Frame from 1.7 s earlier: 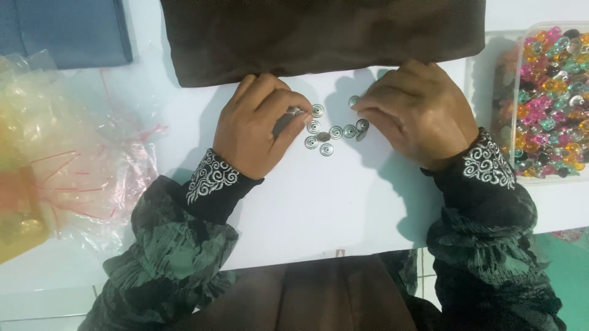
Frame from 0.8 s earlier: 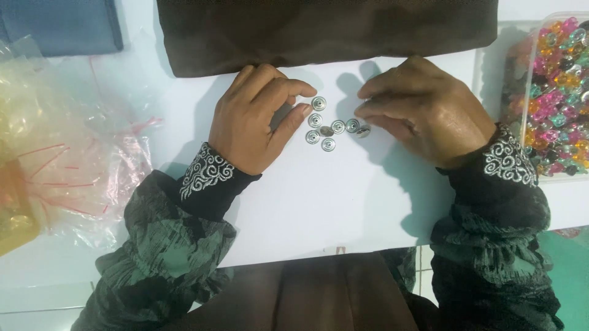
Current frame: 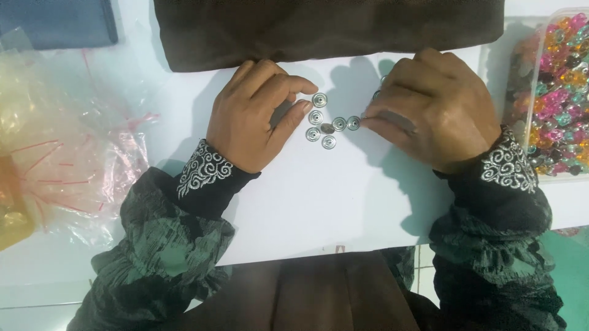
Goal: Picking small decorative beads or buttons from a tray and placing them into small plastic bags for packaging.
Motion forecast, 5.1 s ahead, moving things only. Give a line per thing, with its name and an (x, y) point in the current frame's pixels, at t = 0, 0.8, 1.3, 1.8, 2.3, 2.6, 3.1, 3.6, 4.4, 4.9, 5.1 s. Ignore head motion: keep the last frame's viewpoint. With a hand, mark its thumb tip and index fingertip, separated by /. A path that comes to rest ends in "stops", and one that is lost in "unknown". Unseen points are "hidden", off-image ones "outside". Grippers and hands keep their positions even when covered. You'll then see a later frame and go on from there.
round silver button: (313, 134) (313, 134) (313, 134) (313, 134) (313, 134) (313, 134) (313, 134) (313, 134) (344, 110) stops
left hand: (308, 99)/(309, 93) (308, 99)/(310, 94) (301, 96)/(308, 88) (304, 97)/(307, 90) (304, 98)/(308, 91) (300, 95)/(305, 90) (272, 76)/(294, 55) (274, 78)/(295, 58) (286, 84)/(302, 67) (328, 137)/(323, 117) (333, 155)/(328, 133)
right hand: (356, 121)/(373, 110) (349, 110)/(355, 101) (330, 136)/(329, 127) (329, 121)/(331, 111) (323, 137)/(327, 121) (335, 114)/(340, 111) (312, 107)/(296, 106) (340, 105)/(333, 100) (356, 98)/(344, 95) (413, 59)/(384, 62) (379, 79)/(376, 66)

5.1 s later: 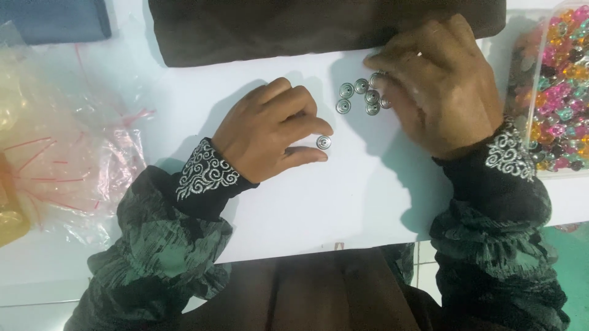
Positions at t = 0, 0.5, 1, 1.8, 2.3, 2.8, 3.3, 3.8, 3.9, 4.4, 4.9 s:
small clear zip bag: hidden hidden hidden hidden hidden hidden hidden outside outside (288, 116) (307, 98)
left hand: (329, 152)/(324, 130) (310, 104)/(318, 93) (318, 113)/(323, 96) (342, 103)/(350, 72) (336, 84)/(349, 56) (188, 75)/(169, 29) (84, 141)/(36, 108) outside outside (306, 136)/(296, 115) (291, 104)/(305, 90)
right hand: (375, 74)/(372, 62) (323, 143)/(324, 143) (432, 125)/(427, 125) (350, 145)/(378, 76) (371, 57)/(379, 33) (284, 147)/(256, 128) (285, 154)/(262, 127) (292, 145)/(278, 120) (290, 145)/(282, 122) (314, 126)/(322, 100) (333, 94)/(331, 87)

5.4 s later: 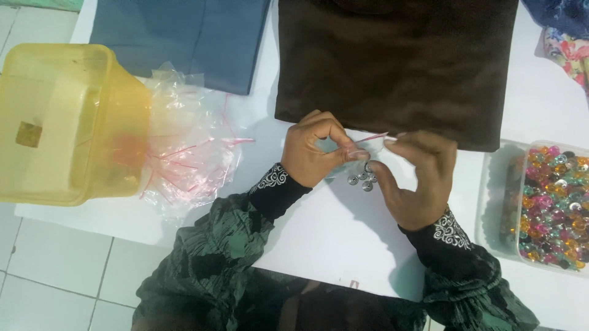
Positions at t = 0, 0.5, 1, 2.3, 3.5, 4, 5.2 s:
small clear zip bag: (368, 149) (363, 149) (358, 153) (299, 106) (295, 102) (325, 123) (342, 137)
left hand: (363, 150)/(351, 147) (370, 155)/(355, 149) (374, 165)/(365, 137) (332, 102)/(325, 99) (326, 97)/(316, 92) (355, 126)/(347, 117) (370, 143)/(361, 136)
right hand: (374, 156)/(389, 140) (357, 164)/(365, 157) (359, 165)/(361, 153) (363, 180)/(354, 168) (332, 143)/(327, 137) (346, 190)/(338, 175) (374, 173)/(367, 155)

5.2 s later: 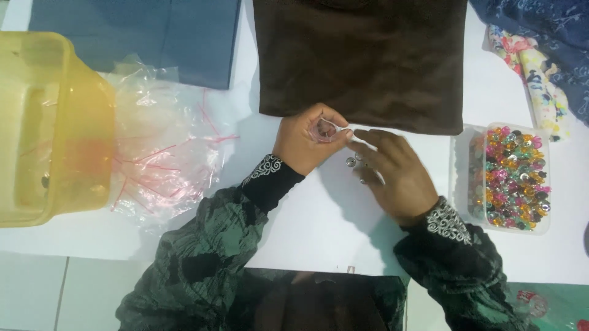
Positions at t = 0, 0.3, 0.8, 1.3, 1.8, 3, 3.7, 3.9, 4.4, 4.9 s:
small clear zip bag: (324, 130) (326, 132) (331, 137) (332, 142) (334, 140) (333, 143) (333, 146) (332, 148) (337, 149) (333, 147)
left hand: (351, 134)/(343, 127) (351, 137)/(345, 128) (354, 144)/(347, 137) (352, 147)/(343, 142) (356, 148)/(351, 141) (355, 150)/(349, 145) (353, 153)/(349, 146) (353, 156)/(349, 147) (356, 160)/(353, 149) (356, 160)/(349, 139)
right hand: (356, 162)/(349, 146) (365, 180)/(351, 165) (374, 160)/(367, 158) (347, 133)/(340, 138) (370, 136)/(364, 138) (386, 182)/(376, 181) (381, 195)/(374, 194) (387, 200)/(376, 198) (378, 156)/(372, 159) (331, 154)/(341, 150)

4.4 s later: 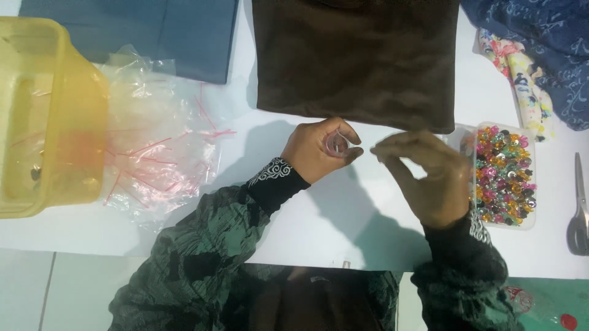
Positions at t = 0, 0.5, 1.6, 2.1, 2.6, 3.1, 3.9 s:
small clear zip bag: (337, 144) (333, 142) (354, 133) (352, 137) (353, 131) (352, 132) (367, 122)
left hand: (355, 155)/(352, 144) (355, 155)/(348, 134) (365, 157)/(357, 119) (368, 156)/(362, 120) (362, 135)/(357, 125) (352, 117)/(352, 123) (352, 135)/(353, 113)
right hand: (378, 151)/(372, 153) (332, 148)/(342, 143) (371, 122)/(369, 123) (366, 131)/(366, 128) (370, 125)/(369, 126) (365, 128)/(363, 130) (390, 119)/(375, 113)

